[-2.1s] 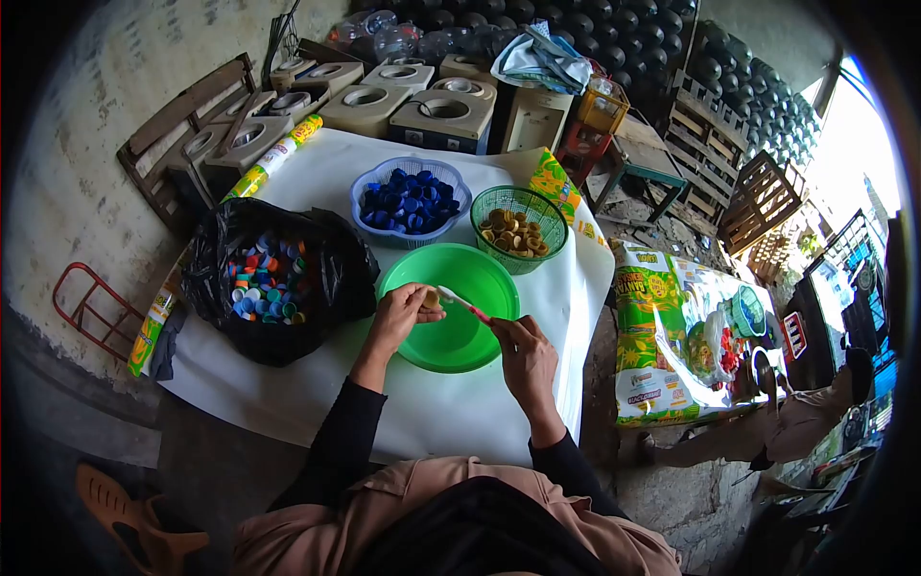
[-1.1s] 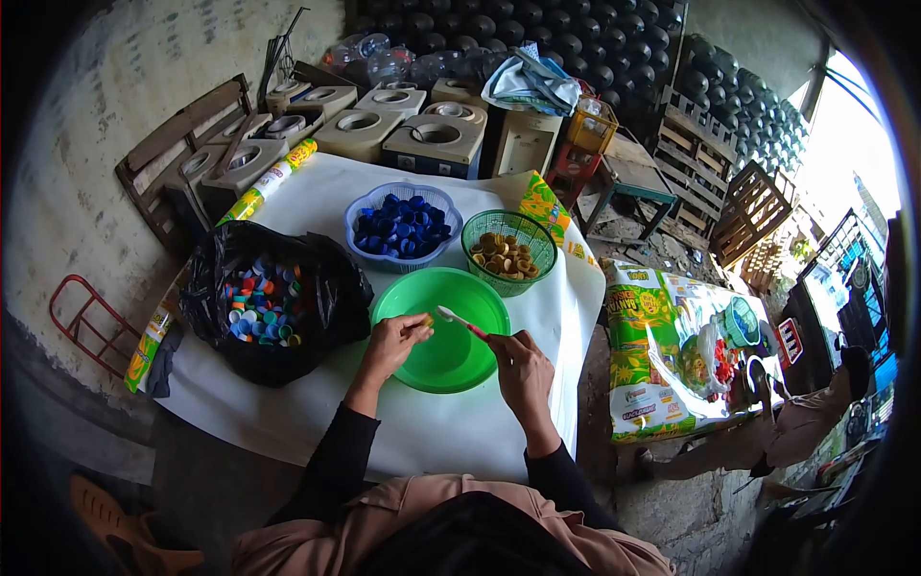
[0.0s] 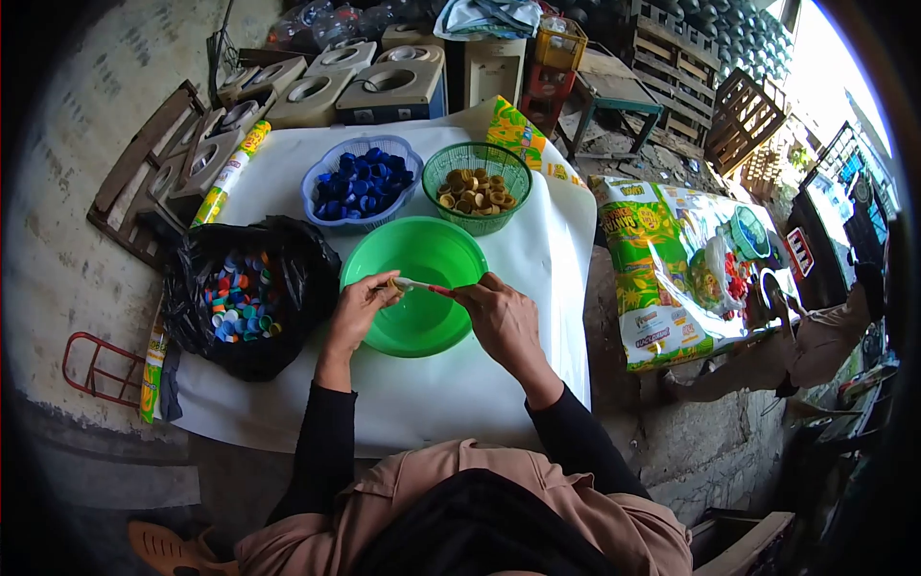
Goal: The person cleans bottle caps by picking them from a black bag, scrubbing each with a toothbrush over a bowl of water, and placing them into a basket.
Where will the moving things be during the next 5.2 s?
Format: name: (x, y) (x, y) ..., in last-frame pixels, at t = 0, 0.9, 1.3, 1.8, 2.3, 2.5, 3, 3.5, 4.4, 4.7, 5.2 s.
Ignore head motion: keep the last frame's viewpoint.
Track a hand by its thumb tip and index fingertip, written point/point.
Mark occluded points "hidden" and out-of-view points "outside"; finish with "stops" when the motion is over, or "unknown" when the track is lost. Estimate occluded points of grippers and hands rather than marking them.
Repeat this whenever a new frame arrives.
pink and white toothbrush: (435, 289) (444, 287) (457, 305) (463, 323) (464, 325) (469, 328) (470, 330) (459, 326) stops
left hand: (393, 288)/(398, 272) (400, 303)/(393, 275) (398, 307)/(397, 289) (411, 284)/(411, 268) (470, 171)/(466, 144) (544, 204)/(541, 179) (704, 483)/(724, 436) (553, 393)/(570, 349) (259, 273)/(251, 259) (267, 283)/(260, 264) (237, 274)/(234, 268)
right hand: (459, 300)/(460, 296) (463, 300)/(462, 295) (485, 319)/(483, 311) (492, 349)/(486, 331) (492, 355)/(488, 335) (491, 354)/(488, 335) (497, 357)/(491, 337) (490, 353)/(484, 332) (484, 345)/(478, 328) stops

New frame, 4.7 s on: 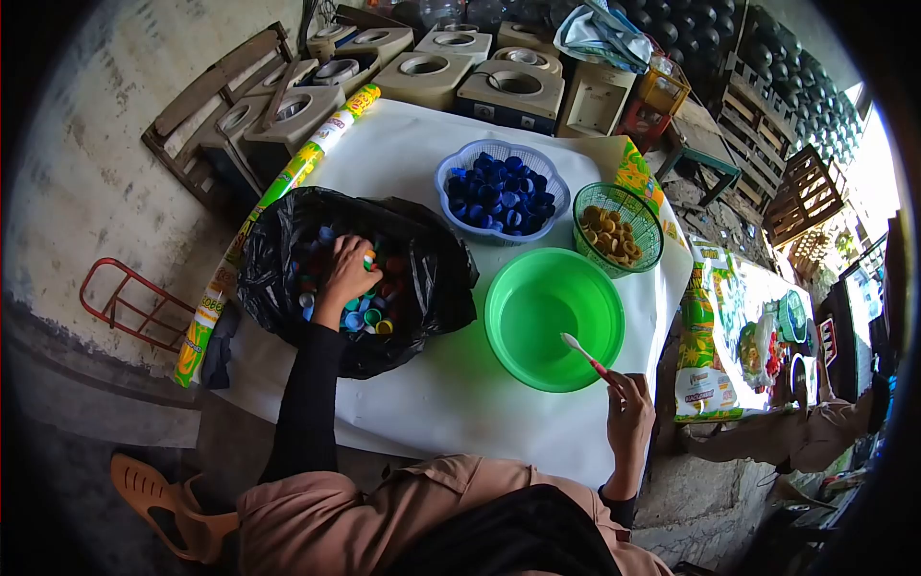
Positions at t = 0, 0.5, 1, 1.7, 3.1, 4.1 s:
pink and white toothbrush: (593, 361) (593, 361) (590, 350) (568, 351) (576, 329) (575, 329)
left hand: (375, 270)/(369, 247) (343, 252)/(340, 245) (357, 257)/(360, 246) (538, 337)/(538, 318) (536, 305)/(544, 303) (541, 309)/(542, 294)
right hand: (613, 389)/(612, 374) (614, 389)/(613, 373) (611, 377)/(609, 360) (591, 369)/(592, 357) (590, 339)/(589, 333) (590, 352)/(591, 345)

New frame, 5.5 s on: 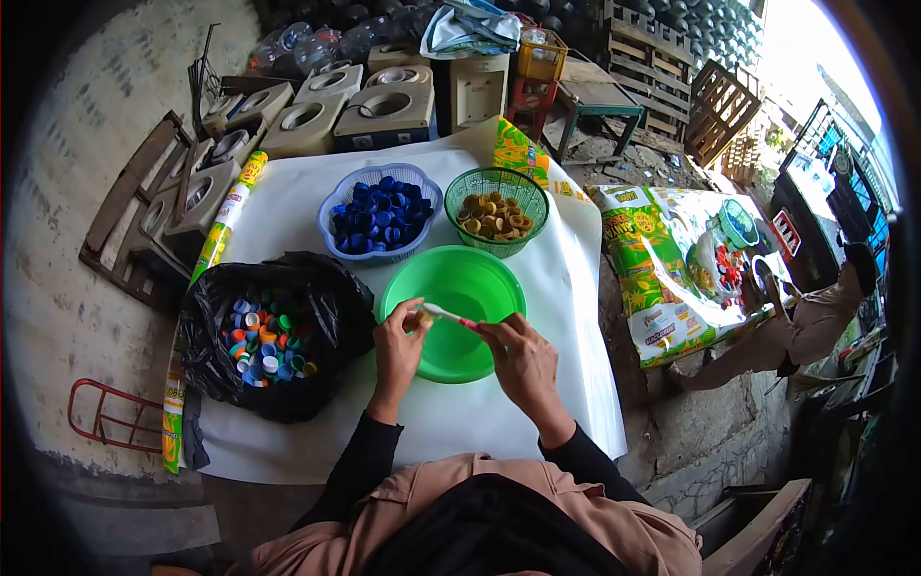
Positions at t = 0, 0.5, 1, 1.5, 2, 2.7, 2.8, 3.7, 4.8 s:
pink and white toothbrush: (462, 321) (470, 312) (479, 324) (458, 319) (456, 328) (453, 324) (464, 316) (480, 312) (470, 299)
gold bottle cap: (423, 317) (420, 314) (424, 315) (426, 311) (424, 316) (423, 316) (426, 315) (444, 306) (430, 296)
left hand: (428, 323)/(422, 304) (424, 320)/(418, 308) (429, 321)/(423, 311) (430, 319)/(421, 301) (431, 327)/(423, 307) (432, 324)/(424, 307) (431, 324)/(424, 308) (432, 296)/(445, 298) (419, 291)/(427, 291)
right hand: (485, 334)/(483, 328) (491, 325)/(486, 321) (489, 329)/(484, 322) (481, 335)/(479, 327) (481, 338)/(481, 329) (482, 334)/(477, 327) (484, 332)/(480, 325) (501, 325)/(498, 316) (484, 311)/(484, 307)

